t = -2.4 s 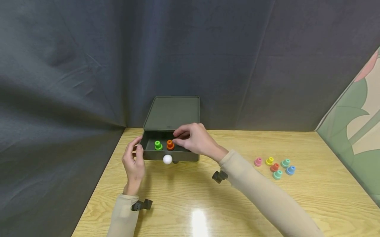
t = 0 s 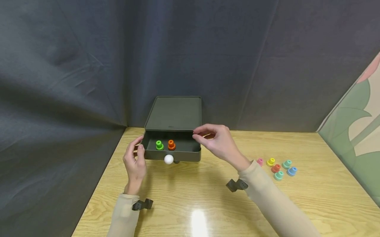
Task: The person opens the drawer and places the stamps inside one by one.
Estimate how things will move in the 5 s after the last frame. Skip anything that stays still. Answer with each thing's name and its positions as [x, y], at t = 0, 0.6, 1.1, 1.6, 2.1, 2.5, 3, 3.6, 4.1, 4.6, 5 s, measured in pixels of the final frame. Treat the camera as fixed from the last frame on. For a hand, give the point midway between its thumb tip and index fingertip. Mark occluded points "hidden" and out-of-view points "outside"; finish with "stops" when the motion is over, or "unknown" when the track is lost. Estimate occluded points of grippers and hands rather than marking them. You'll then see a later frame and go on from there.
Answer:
right hand: [198, 136] [203, 140] [209, 143] [217, 147] [224, 150] [232, 153] [244, 155] [261, 154] [265, 157] stops

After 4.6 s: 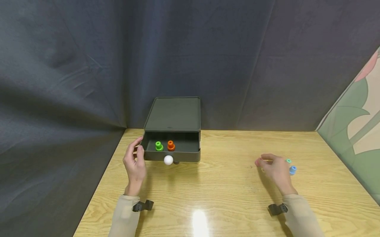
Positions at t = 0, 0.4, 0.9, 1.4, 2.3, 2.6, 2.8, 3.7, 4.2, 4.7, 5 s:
pink stamp: [258, 163] [258, 162] [258, 162] [258, 162] [258, 161] [257, 161] [257, 160] [254, 160] [253, 159] [250, 158] [248, 157]
right hand: [264, 159] [264, 159] [264, 159] [263, 160] [263, 159] [263, 158] [262, 157] [260, 157] [258, 156] [256, 154] [254, 154]

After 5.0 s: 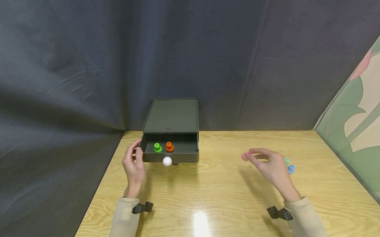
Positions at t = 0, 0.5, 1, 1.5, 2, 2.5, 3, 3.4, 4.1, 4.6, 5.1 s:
pink stamp: [245, 157] [243, 155] [239, 154] [236, 155] [234, 155] [231, 153] [228, 152] [225, 149] [214, 143] [208, 142] [203, 140]
right hand: [252, 153] [249, 153] [246, 152] [243, 152] [240, 151] [238, 150] [234, 150] [231, 147] [220, 141] [214, 140] [208, 139]

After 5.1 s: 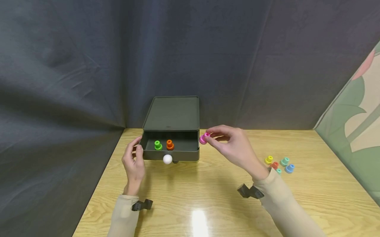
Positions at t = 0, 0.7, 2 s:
pink stamp: [204, 138] [191, 138] [183, 143]
right hand: [209, 137] [196, 137] [186, 146]

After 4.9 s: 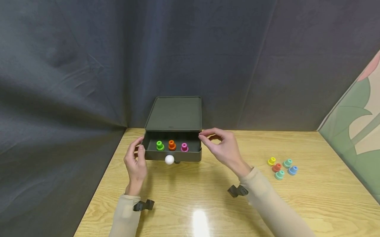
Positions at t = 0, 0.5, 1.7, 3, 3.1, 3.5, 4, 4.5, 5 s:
left hand: [147, 141] [146, 141] [147, 142] [147, 141] [147, 141] [147, 141] [145, 142] [150, 150] [168, 160]
right hand: [204, 137] [213, 140] [229, 151] [244, 160] [245, 160] [249, 162] [252, 163] [255, 164] [256, 164]

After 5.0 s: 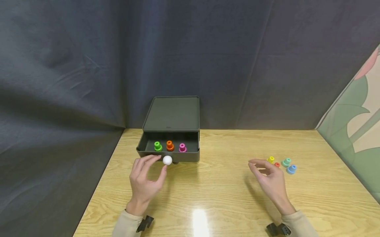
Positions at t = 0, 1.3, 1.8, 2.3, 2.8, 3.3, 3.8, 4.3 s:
dark green drawer with white knob: [169, 153] [169, 148] [170, 144] [170, 140] [171, 137] stops
left hand: [166, 161] [171, 156] [172, 153] [173, 149] [174, 144] [175, 142] [175, 147] [179, 153]

